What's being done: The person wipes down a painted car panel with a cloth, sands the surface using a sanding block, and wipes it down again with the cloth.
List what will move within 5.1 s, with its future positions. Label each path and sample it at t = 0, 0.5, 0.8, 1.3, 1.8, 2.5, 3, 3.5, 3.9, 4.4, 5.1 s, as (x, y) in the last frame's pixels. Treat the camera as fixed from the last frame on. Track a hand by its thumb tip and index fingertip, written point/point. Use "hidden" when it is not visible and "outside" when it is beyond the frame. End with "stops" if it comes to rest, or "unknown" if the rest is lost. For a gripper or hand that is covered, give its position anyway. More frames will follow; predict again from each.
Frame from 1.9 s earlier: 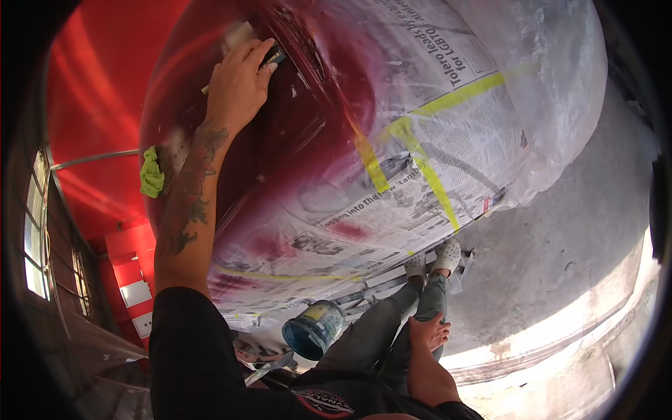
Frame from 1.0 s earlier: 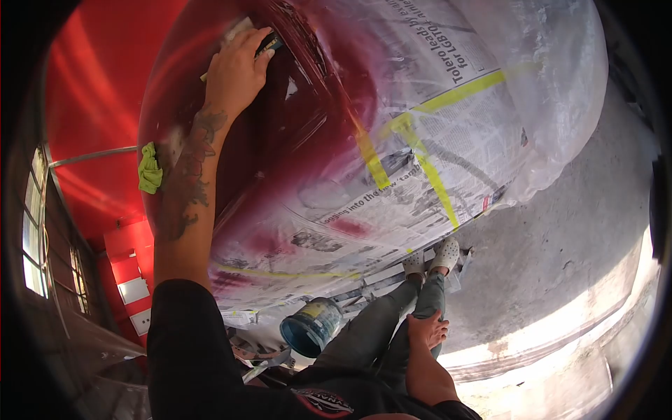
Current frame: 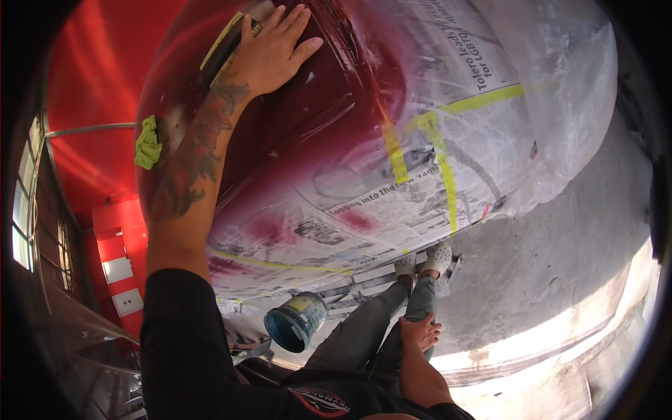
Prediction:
black and yellow sanding block: (226, 47) (226, 47) (226, 47) (234, 39) (235, 40) (258, 34) (277, 15) (278, 11) (288, 21) (283, 13) (285, 17)
left hand: (310, 43)/(302, 7) (324, 74)/(314, 31) (333, 101)/(328, 53) (253, 40)/(233, 14) (240, 44)/(239, 18) (266, 35)/(266, 15) (286, 22)/(290, 3) (282, 14)/outside (291, 24)/(297, 4) stops

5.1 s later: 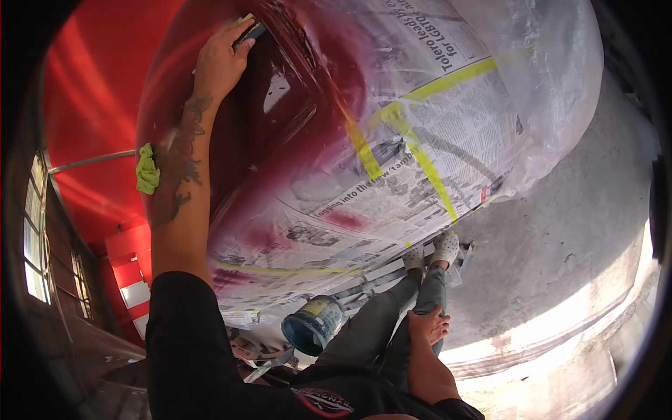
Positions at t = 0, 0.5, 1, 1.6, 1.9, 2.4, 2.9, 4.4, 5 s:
black and yellow sanding block: (239, 40) (241, 43) (254, 61) (255, 59) (253, 58) (254, 63) (249, 59) (244, 45) (241, 36)
left hand: (252, 41)/(252, 21) (252, 43)/(253, 23) (262, 62)/(264, 40) (266, 70)/(267, 44) (267, 68)/(267, 42) (263, 66)/(266, 41) (255, 57)/(258, 34) (252, 46)/(256, 23) (250, 42)/(253, 22)

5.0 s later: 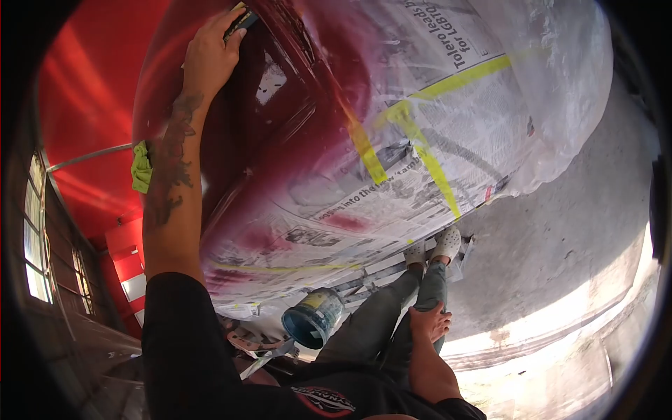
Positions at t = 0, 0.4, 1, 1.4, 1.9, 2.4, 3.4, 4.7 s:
black and yellow sanding block: (232, 28) (232, 29) (236, 37) (246, 58) (187, 115) (167, 160) (158, 166) (163, 158)
left hand: (242, 34)/(246, 12) (243, 33)/(245, 11) (246, 42)/(251, 19) (254, 63)/(257, 36) (197, 117)/(190, 95) (155, 139)/(141, 124) (303, 42)/(253, 21) (181, 161)/(163, 136)

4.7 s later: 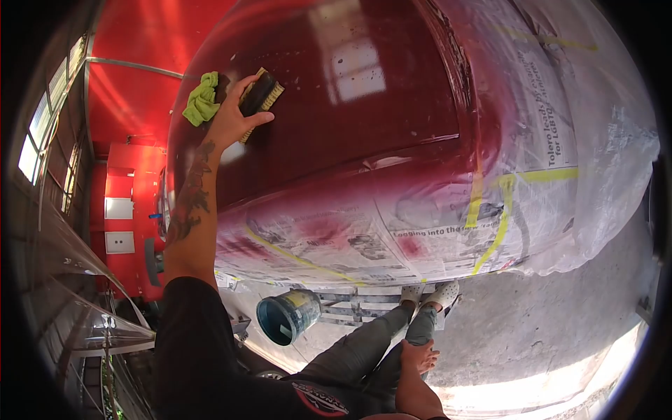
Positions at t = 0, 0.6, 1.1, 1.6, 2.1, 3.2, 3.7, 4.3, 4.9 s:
black and yellow sanding block: (255, 100) (254, 96) (404, 73) (432, 76) (439, 88) (431, 65) (434, 73) (416, 42) (423, 40)
left hand: (270, 113)/(260, 78) (262, 95)/(256, 80) (400, 88)/(419, 70) (428, 92)/(445, 76) (431, 99)/(452, 85) (424, 78)/(442, 62) (424, 82)/(444, 67) (413, 42)/(427, 28) (415, 42)/(432, 29)

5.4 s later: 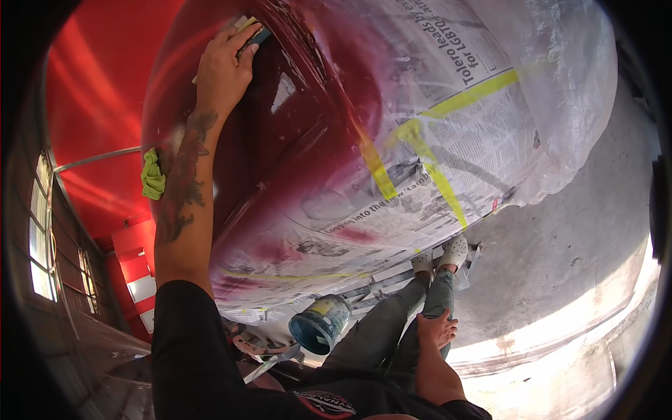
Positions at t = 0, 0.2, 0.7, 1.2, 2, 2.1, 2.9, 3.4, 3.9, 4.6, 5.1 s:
black and yellow sanding block: (240, 46) (243, 49) (248, 56) (243, 48) (241, 48) (246, 59) (240, 45) (234, 34) (237, 38) (236, 32) (241, 46)
left hand: (253, 46)/(259, 24) (255, 49)/(261, 27) (258, 56)/(266, 33) (255, 50)/(262, 27) (255, 49)/(261, 26) (256, 54)/(263, 32) (251, 45)/(258, 23) (243, 32)/(247, 14) (245, 36)/(251, 16) (247, 35)/(253, 15) (253, 44)/(260, 22)

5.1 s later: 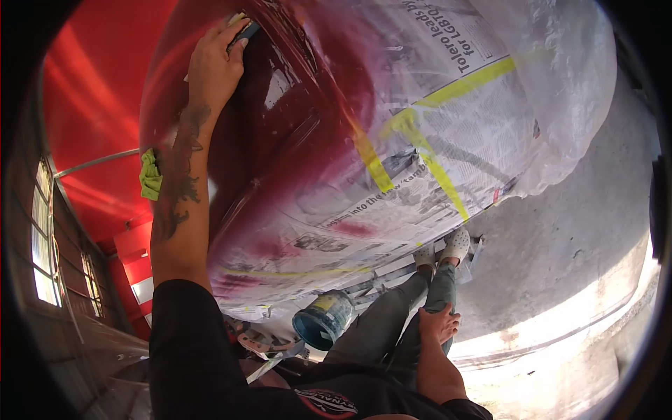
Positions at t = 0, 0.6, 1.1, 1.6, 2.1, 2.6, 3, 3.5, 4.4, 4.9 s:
black and yellow sanding block: (232, 43) (238, 52) (243, 59) (248, 71) (233, 38) (236, 50) (234, 52) (229, 35) (243, 57) (243, 79)
left hand: (243, 40)/(250, 18) (250, 54)/(255, 31) (253, 61)/(259, 37) (254, 68)/(261, 44) (245, 42)/(249, 20) (244, 46)/(251, 23) (241, 47)/(247, 24) (238, 33)/(243, 14) (251, 52)/(256, 29) (259, 82)/(263, 55)

